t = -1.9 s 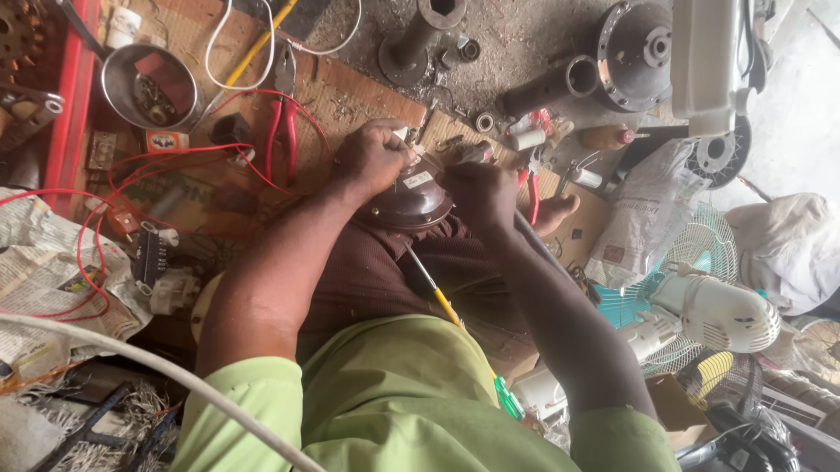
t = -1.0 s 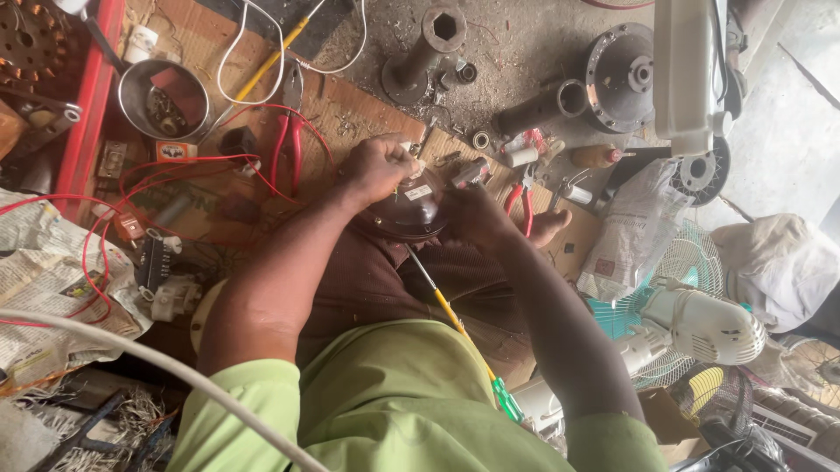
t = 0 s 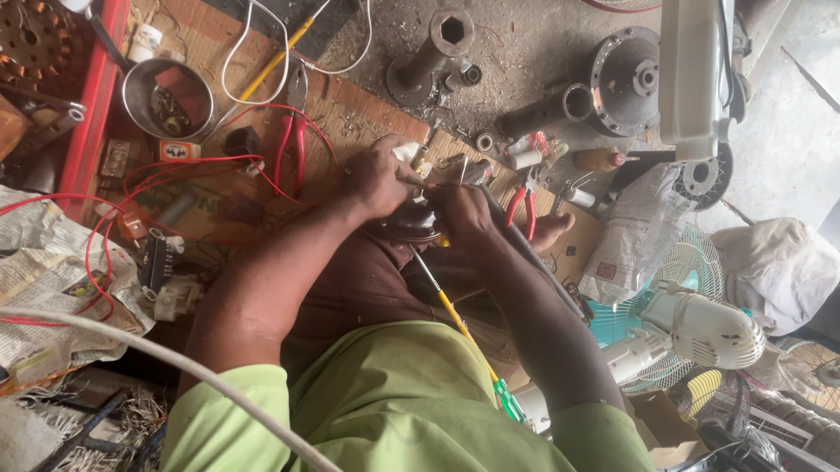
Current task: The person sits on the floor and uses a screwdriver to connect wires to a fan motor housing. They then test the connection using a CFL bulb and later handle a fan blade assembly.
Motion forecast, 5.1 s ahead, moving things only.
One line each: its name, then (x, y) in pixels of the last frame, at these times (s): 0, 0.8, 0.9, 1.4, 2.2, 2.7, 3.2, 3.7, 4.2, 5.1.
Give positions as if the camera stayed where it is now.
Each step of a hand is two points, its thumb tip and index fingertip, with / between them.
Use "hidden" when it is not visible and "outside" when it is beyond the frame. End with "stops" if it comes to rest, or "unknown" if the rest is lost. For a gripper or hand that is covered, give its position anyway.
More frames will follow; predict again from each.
dark brown fan motor housing: (409, 208) (407, 212) (406, 214) (406, 215) (401, 214) (398, 213) (395, 214) (393, 212) (390, 208) (387, 201)
small yellow-handled blade tool: (458, 187) (434, 168) (433, 168) (447, 204) (435, 215) (430, 209) (427, 209) (425, 201) stops
left hand: (418, 192)/(423, 180) (405, 208)/(410, 197) (404, 210)/(409, 199) (402, 193)/(404, 190) (399, 186)/(399, 189) (397, 182)/(394, 190) (399, 177)/(394, 184) (393, 178)/(388, 184) (398, 183)/(391, 180) (396, 172)/(389, 169)
right hand: (426, 178)/(419, 182) (404, 171)/(414, 156) (408, 162)/(411, 162) (455, 223)/(461, 201) (437, 222)/(439, 208) (434, 215)/(433, 200) (427, 208)/(431, 206) (429, 200)/(426, 202) (423, 196)/(417, 212) (414, 193)/(420, 172)

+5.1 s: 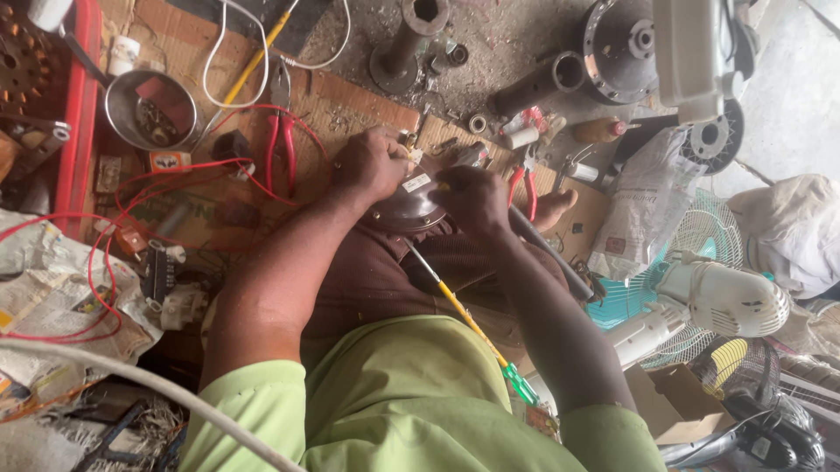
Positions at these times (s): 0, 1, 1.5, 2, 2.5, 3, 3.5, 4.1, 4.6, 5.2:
dark brown fan motor housing: (404, 194) (400, 189) (398, 189) (393, 187) (385, 186) (397, 181) stops
small yellow-handled blade tool: (440, 186) (437, 170) (437, 170) (448, 165) (398, 172) (445, 157) (453, 153) (471, 147) (467, 144) (467, 141)
left hand: (411, 163)/(404, 161) (401, 156)/(398, 153) (407, 155)/(397, 146) (402, 136)/(403, 132) (381, 159)/(387, 131) (404, 157)/(423, 147) (412, 162)/(417, 147) (423, 159)/(418, 145) (420, 157)/(416, 146) (424, 162)/(417, 150)
right hand: (431, 182)/(436, 160) (430, 166)/(421, 166) (423, 165)/(424, 162) (423, 183)/(424, 176) (390, 169)/(384, 152) (420, 150)/(421, 142) (428, 142)/(429, 145) (438, 136)/(430, 145) (425, 141)/(425, 142) (427, 139)/(422, 146)

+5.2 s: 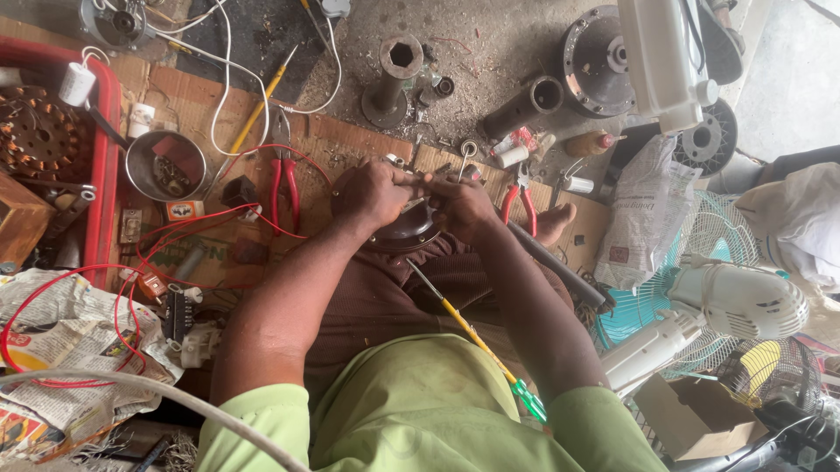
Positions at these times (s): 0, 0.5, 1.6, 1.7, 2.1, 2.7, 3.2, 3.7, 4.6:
small yellow-handled blade tool: (462, 170) (453, 171) (448, 207) (448, 211) (434, 210) (438, 202) (440, 198) (439, 199) (432, 206)
left hand: (424, 193)/(417, 183) (410, 192)/(406, 181) (399, 199)/(399, 189) (394, 196)/(397, 190) (391, 193)/(391, 195) (395, 188)/(396, 187) stops
right hand: (424, 172)/(421, 179) (420, 167)/(415, 175) (452, 216)/(454, 196) (446, 216)/(445, 203) (436, 212)/(436, 200) (442, 195)/(432, 206) (433, 202)/(436, 206) (441, 193)/(433, 216) (427, 206)/(428, 194)

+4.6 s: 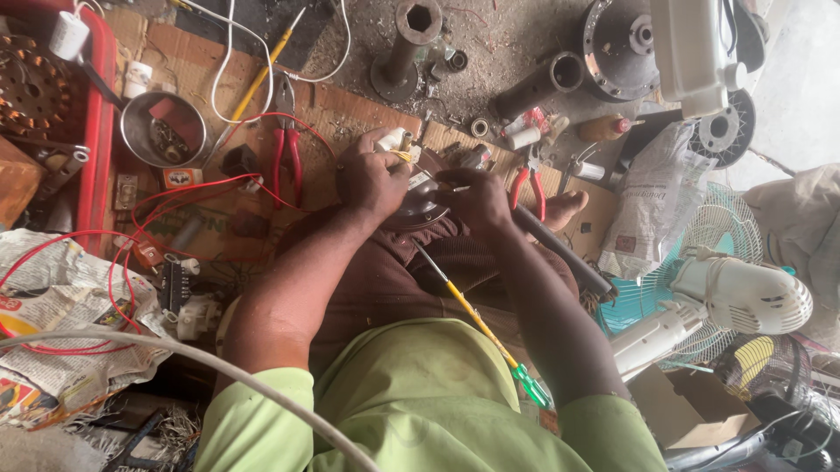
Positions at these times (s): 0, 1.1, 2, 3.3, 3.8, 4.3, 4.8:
dark brown fan motor housing: (406, 190) (408, 193) (409, 192) (398, 183) (386, 151) (393, 158) (393, 158)
small yellow-handled blade tool: (438, 184) (439, 185) (436, 180) (460, 198) (436, 174) (426, 179) (407, 163)
left hand: (404, 164)/(401, 165) (405, 163)/(400, 166) (402, 163)/(400, 168) (364, 175)/(350, 165) (351, 154)/(336, 129) (293, 153)/(294, 148) (138, 229)/(85, 203)
right hand: (434, 183)/(435, 171) (430, 169)/(429, 190) (431, 185)/(435, 169) (445, 197)/(454, 192) (417, 159)/(427, 154) (431, 186)/(432, 172) (409, 156)/(415, 146)

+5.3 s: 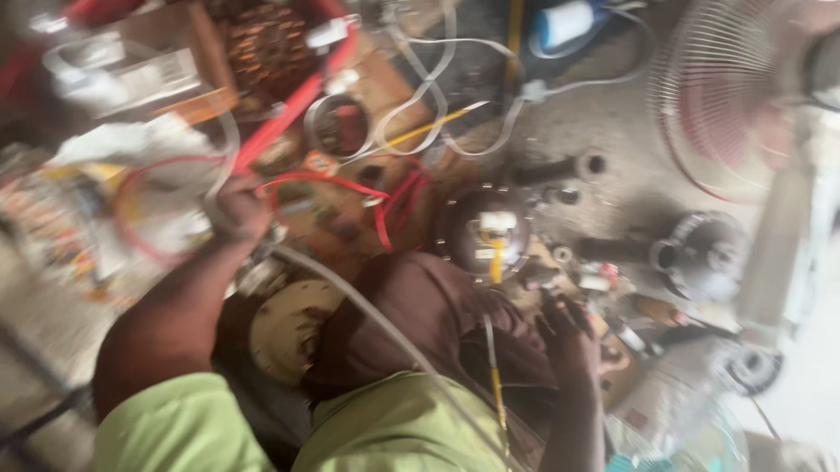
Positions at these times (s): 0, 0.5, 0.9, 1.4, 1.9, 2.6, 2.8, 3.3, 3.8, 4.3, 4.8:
red wire with orange plug: (262, 185) (291, 186) (319, 186) (471, 251) (587, 345) (552, 353) (505, 312) (539, 327) (552, 321) (536, 302) (451, 278)
right hand: (537, 315)/(541, 295) (558, 312)/(552, 300) (569, 300)/(563, 277) (550, 323)/(533, 308) outside outside outside (692, 323)/(680, 322) (717, 307)/(707, 294) outside (696, 295)/(678, 284)

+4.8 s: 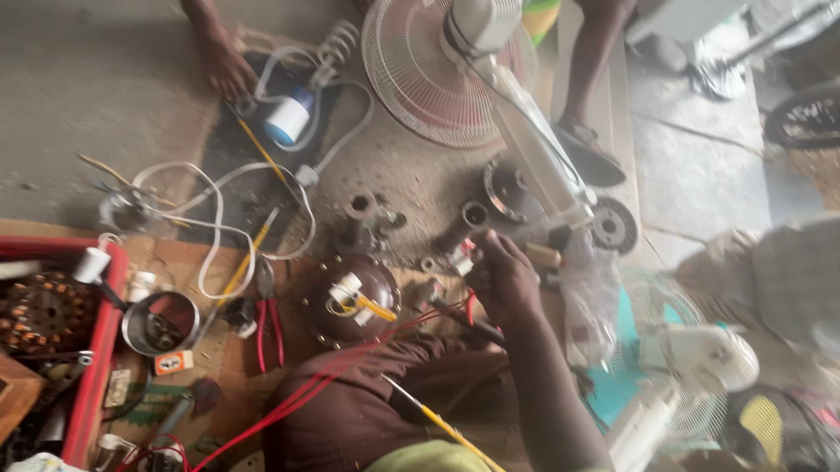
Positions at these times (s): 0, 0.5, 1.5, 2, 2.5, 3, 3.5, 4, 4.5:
red wire with orange plug: (328, 371) (337, 406) (326, 400) (331, 393) (335, 391) (331, 384) (313, 373) (378, 362) outside
left hand: (211, 402)/(198, 388) (311, 396)/(312, 376) (363, 371)/(370, 345) (353, 357)/(355, 341) (343, 338)/(349, 325) (330, 333)/(335, 322) (294, 320)/(295, 300) (414, 364)/(405, 349) outside
right hand: (499, 235)/(485, 236) (358, 394)/(358, 400) (375, 370)/(367, 358) (389, 362)/(374, 349) (380, 352)/(373, 340) (371, 345)/(366, 335) (343, 330)/(339, 329) (426, 239)/(422, 236) (403, 345)/(404, 341)

